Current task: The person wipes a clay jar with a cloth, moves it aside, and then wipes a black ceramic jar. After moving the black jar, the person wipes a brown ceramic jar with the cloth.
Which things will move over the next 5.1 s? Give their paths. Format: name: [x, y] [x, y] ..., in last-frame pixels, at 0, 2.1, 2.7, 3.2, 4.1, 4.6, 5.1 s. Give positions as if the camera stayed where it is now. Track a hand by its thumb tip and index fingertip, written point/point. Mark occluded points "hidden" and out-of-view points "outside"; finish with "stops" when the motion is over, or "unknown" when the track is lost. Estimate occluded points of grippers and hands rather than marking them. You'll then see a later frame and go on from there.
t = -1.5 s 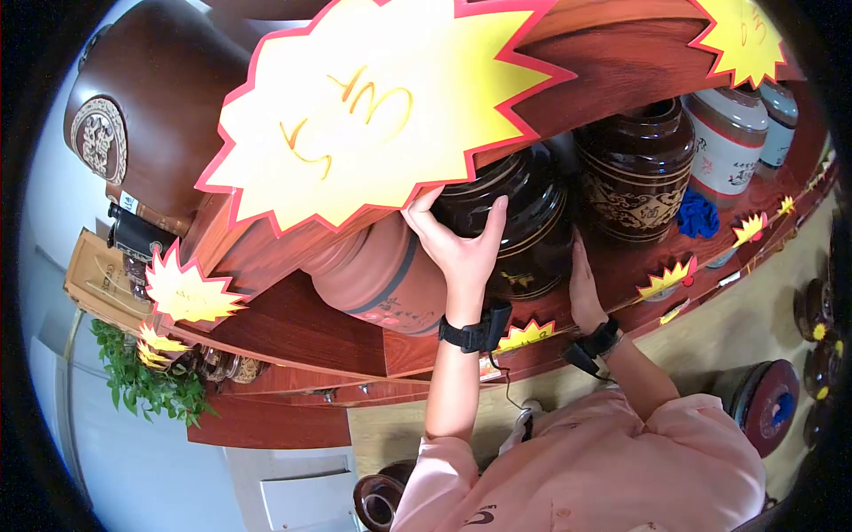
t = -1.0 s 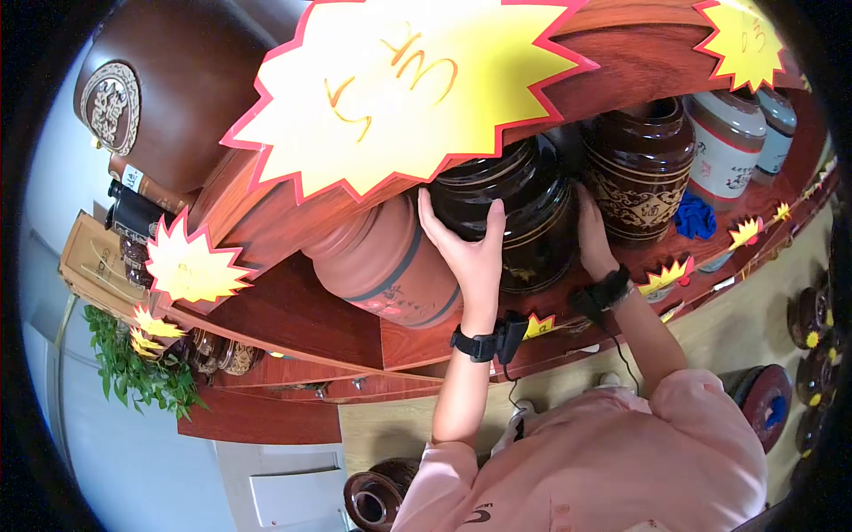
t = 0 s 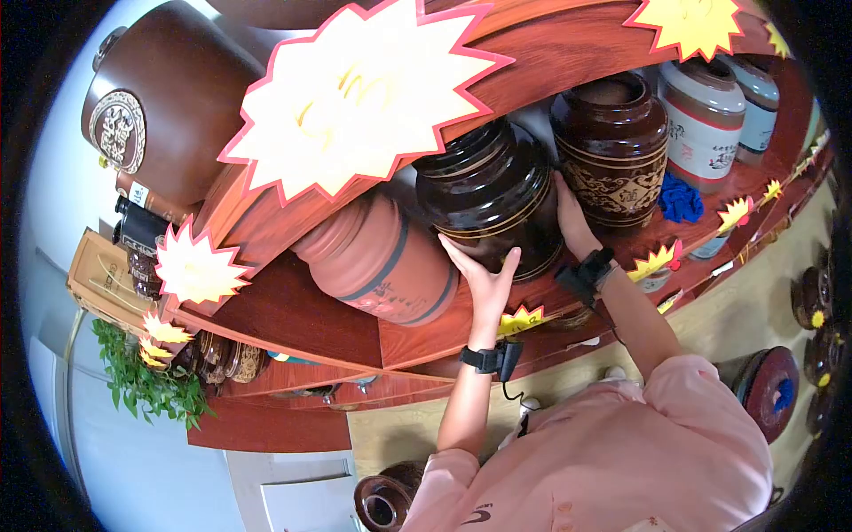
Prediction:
right hand: [558, 175]/[550, 171] [562, 178]/[547, 169] [563, 183]/[551, 172] [559, 210]/[554, 188] [555, 266]/[565, 232] [636, 237]/[638, 216] [660, 213]/[662, 188]

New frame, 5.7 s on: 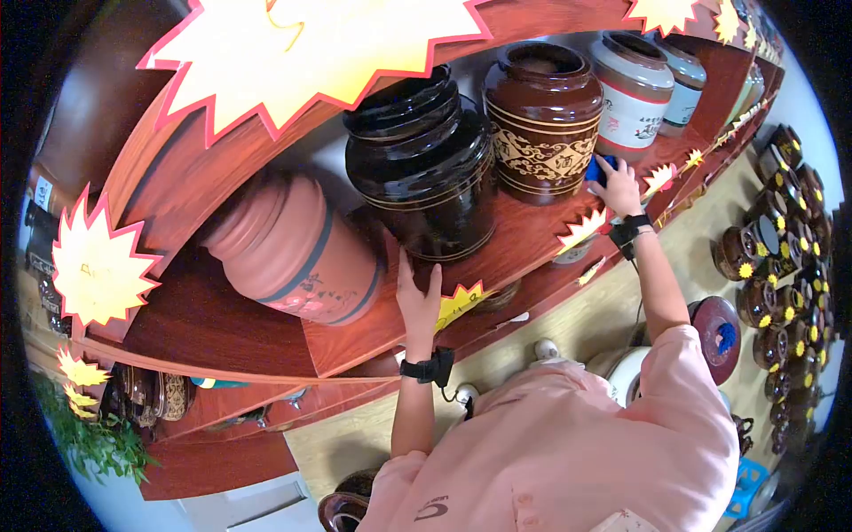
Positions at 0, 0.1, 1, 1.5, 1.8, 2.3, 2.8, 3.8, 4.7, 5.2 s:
blue cloth: [600, 168] [601, 167] [404, 155] [414, 190] [428, 228] [452, 268] [393, 219] [454, 155] [502, 215] [451, 189]
right hand: [596, 183]/[601, 154] [603, 181]/[604, 155] [435, 175]/[404, 128] [432, 209]/[409, 172] [446, 245]/[417, 227] [473, 278]/[441, 268] [429, 221]/[390, 201] [481, 168]/[449, 134] [495, 217]/[498, 209] [450, 228]/[434, 195]

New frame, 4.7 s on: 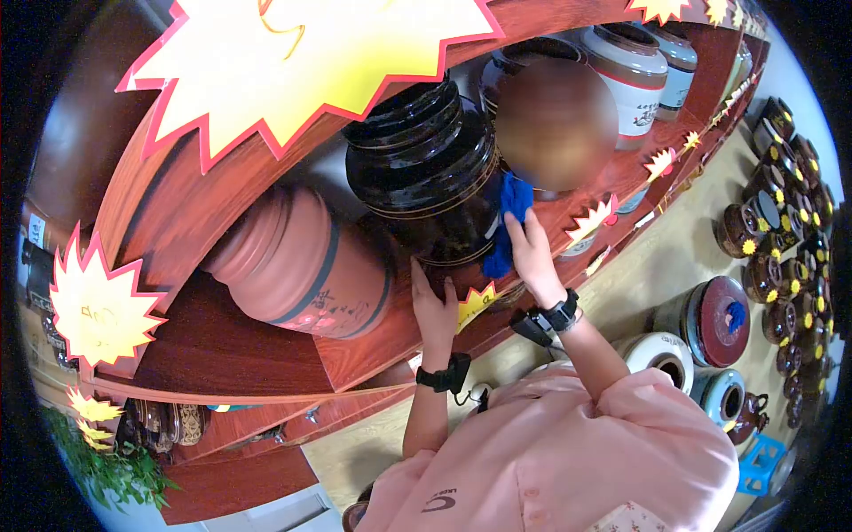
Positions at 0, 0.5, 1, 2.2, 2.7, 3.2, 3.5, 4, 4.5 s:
blue cloth: [510, 215] [462, 193] [491, 254] [511, 224] [486, 156] [503, 232] [507, 237] [635, 146] [611, 157]
right hand: [503, 218]/[505, 208] [460, 233]/[442, 200] [489, 297]/[479, 286] [502, 237]/[520, 205] [461, 194]/[492, 129] [490, 251]/[514, 215] [495, 251]/[516, 218] [633, 151]/[656, 139] [574, 228]/[577, 214]

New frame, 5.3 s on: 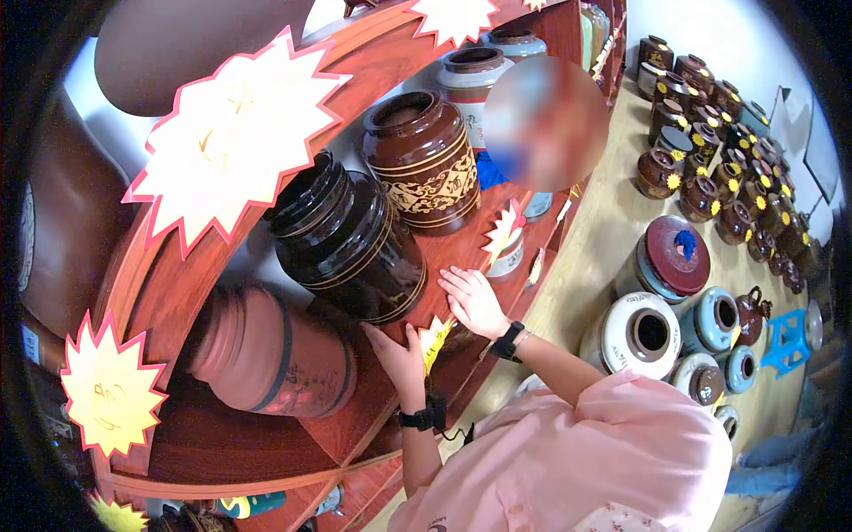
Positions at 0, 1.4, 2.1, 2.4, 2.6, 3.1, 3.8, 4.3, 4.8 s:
left hand: [408, 325]/[365, 320] [390, 284]/[317, 294] [399, 270]/[324, 292] unknown
right hand: [450, 300]/[442, 280] [393, 192]/[381, 200] [396, 195]/[378, 205] [396, 198]/[379, 205] [397, 197]/[380, 207] [397, 197]/[380, 207] [403, 201]/[388, 207] stops

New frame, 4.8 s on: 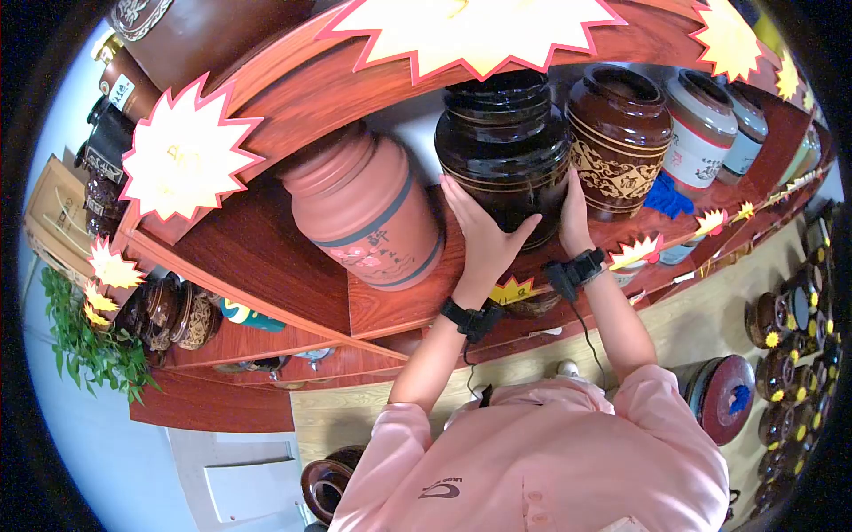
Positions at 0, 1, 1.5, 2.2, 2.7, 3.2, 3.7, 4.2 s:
left hand: [538, 218]/[447, 177] [544, 253]/[479, 212] [554, 256]/[487, 215] [551, 258]/[476, 211] [516, 233]/[442, 188] [542, 262]/[478, 221] [548, 262]/[472, 218] [513, 240]/[445, 200]
right hand: [577, 167]/[558, 154] [578, 168]/[558, 164] [579, 168]/[559, 166] [577, 178]/[562, 168] [569, 207]/[560, 188] [572, 159]/[551, 157] [569, 168]/[547, 167] [584, 188]/[565, 176]

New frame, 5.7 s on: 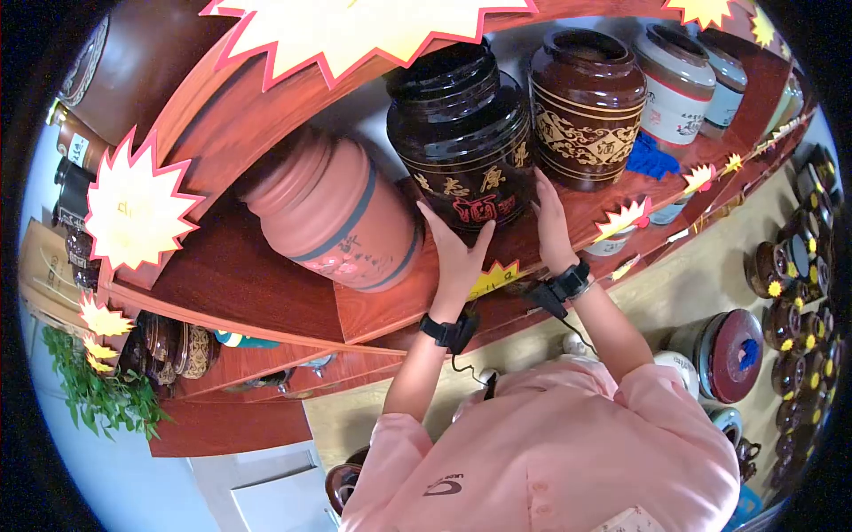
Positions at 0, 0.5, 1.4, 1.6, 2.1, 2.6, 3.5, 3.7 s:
black ceramic jar: [461, 138] [463, 139] [461, 139] [458, 137] [459, 144] [457, 145] [463, 165] [457, 165]
left hand: [495, 225]/[421, 201] [491, 240]/[437, 218] [487, 241]/[437, 217] [487, 242]/[439, 217] [483, 244]/[441, 219] [477, 240]/[439, 216] stops
right hand: [540, 184]/[535, 168] [537, 193]/[532, 179] [528, 198]/[533, 181] [527, 198]/[533, 180] [526, 199]/[533, 180] [524, 200]/[529, 181] stops

